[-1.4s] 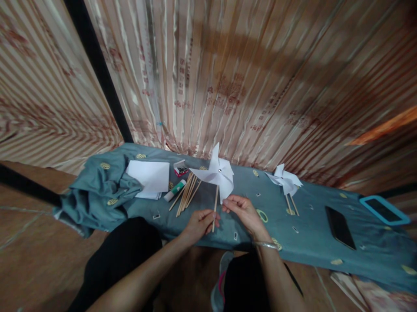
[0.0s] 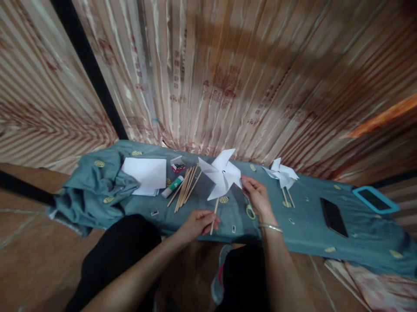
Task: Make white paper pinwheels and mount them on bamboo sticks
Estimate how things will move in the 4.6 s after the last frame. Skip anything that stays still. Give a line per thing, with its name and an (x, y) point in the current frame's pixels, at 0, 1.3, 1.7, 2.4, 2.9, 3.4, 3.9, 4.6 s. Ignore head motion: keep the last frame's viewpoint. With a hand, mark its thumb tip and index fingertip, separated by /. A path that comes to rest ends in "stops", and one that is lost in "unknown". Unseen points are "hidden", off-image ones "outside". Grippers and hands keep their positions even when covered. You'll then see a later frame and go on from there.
right hand: (241, 180)/(239, 179) (223, 191)/(221, 199) (220, 192)/(219, 200) (221, 193)/(220, 203) (240, 187)/(238, 196) (250, 181)/(248, 183) (234, 186)/(234, 191) (219, 191)/(219, 200)

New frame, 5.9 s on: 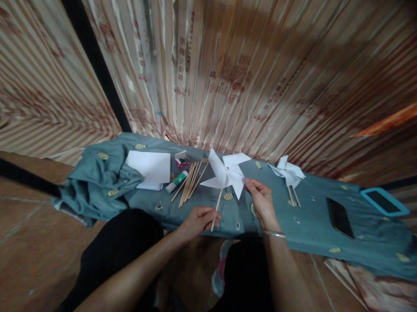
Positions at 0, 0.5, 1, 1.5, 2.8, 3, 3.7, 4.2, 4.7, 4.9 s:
white paper pinwheel on bamboo stick: (226, 172) (224, 171) (224, 171) (224, 168) (287, 170) (283, 170) (278, 170) stops
left hand: (221, 211)/(221, 221) (220, 209)/(219, 218) (220, 208)/(219, 217) (221, 207)/(220, 217) (232, 213)/(230, 213) (231, 213)/(230, 213) (225, 218)/(228, 219) (204, 234)/(205, 245) (207, 277)/(203, 283) (204, 295)/(203, 301)
right hand: (244, 179)/(242, 184) (238, 183)/(237, 190) (231, 186)/(229, 191) (219, 194)/(219, 198) (280, 184)/(282, 188) (278, 185)/(282, 187) (278, 198)/(277, 200) outside outside (164, 214)/(162, 216)

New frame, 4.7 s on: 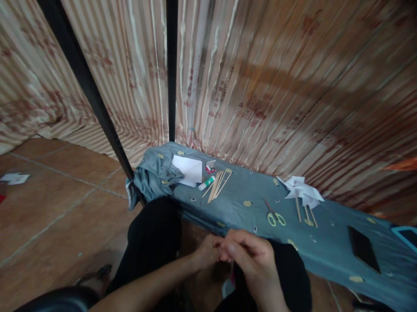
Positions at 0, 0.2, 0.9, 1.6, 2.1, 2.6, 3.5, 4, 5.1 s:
square white paper sheet: (188, 169) (188, 169) (187, 167) (231, 175) (258, 191) (241, 199) (236, 198) stops
left hand: (234, 248)/(229, 255) (230, 263)/(228, 270) (212, 247)/(217, 253) (220, 249)/(225, 257) (247, 220)/(251, 200) (238, 208)/(239, 207) (234, 225)/(240, 209) stops
right hand: (225, 243)/(220, 254) (208, 196)/(205, 198) (194, 180)/(195, 182) (250, 171)/(250, 175) (256, 206)/(253, 207) (253, 211)/(250, 211) (248, 199)/(247, 200) (247, 199)/(247, 200) (241, 205)/(247, 197)

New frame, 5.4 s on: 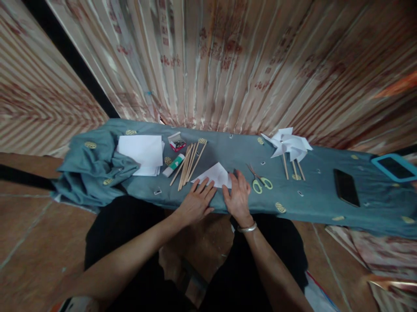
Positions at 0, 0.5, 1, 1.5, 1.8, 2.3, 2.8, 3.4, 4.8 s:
square white paper sheet: (214, 177) (217, 179) (217, 179) (217, 179) (217, 177) (236, 180) (224, 190) (217, 186) (211, 184)
left hand: (213, 209)/(216, 189) (206, 211)/(212, 190) (195, 212)/(200, 191) (196, 210)/(200, 190) (196, 209)/(201, 190) (216, 205)/(228, 191) (210, 199)/(212, 199) (206, 198)/(209, 198) (200, 193)/(202, 184)
right hand: (226, 185)/(230, 174) (242, 188)/(245, 178) (247, 190)/(244, 180) (249, 178)/(244, 172) (232, 179)/(230, 179) (231, 199)/(228, 197) (241, 209)/(228, 197) (232, 190)/(231, 191) (223, 177)/(225, 180)

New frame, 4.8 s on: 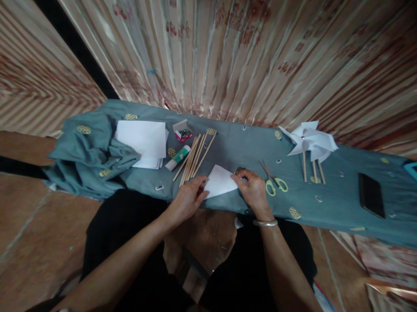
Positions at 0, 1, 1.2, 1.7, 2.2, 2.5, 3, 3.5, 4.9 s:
left hand: (206, 192)/(209, 181) (220, 205)/(226, 189) (220, 205)/(226, 189) (220, 205)/(225, 190) (219, 205)/(225, 190) (219, 206)/(225, 190) (217, 206)/(225, 189) (206, 208)/(216, 195) (195, 220)/(197, 222)
right hand: (233, 175)/(235, 178) (234, 172)/(234, 179) (234, 172)/(234, 178) (234, 172)/(234, 178) (234, 172)/(234, 178) (231, 176)/(234, 173) (231, 186)/(245, 171) (253, 184)/(262, 173) (255, 184)/(253, 176)

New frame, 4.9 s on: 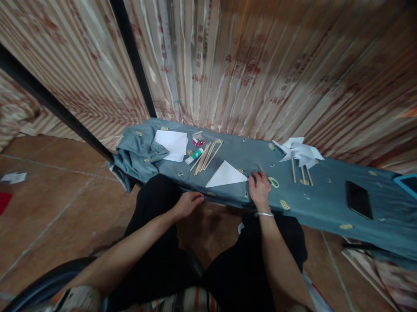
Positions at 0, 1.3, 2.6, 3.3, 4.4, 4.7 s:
square white paper sheet: (226, 176) (222, 172) (231, 167) (213, 139) stops
green-handled scissors: (268, 179) (268, 179) (263, 180) (231, 178) (218, 178) (215, 179)
left hand: (204, 199)/(206, 201) (204, 179)/(209, 193) (222, 164)/(222, 161) (216, 146)/(212, 145) stops
right hand: (251, 178)/(251, 174) (240, 179)/(237, 176) (263, 182)/(268, 179) (230, 177)/(230, 174) (216, 175)/(211, 176) (212, 176)/(208, 175)

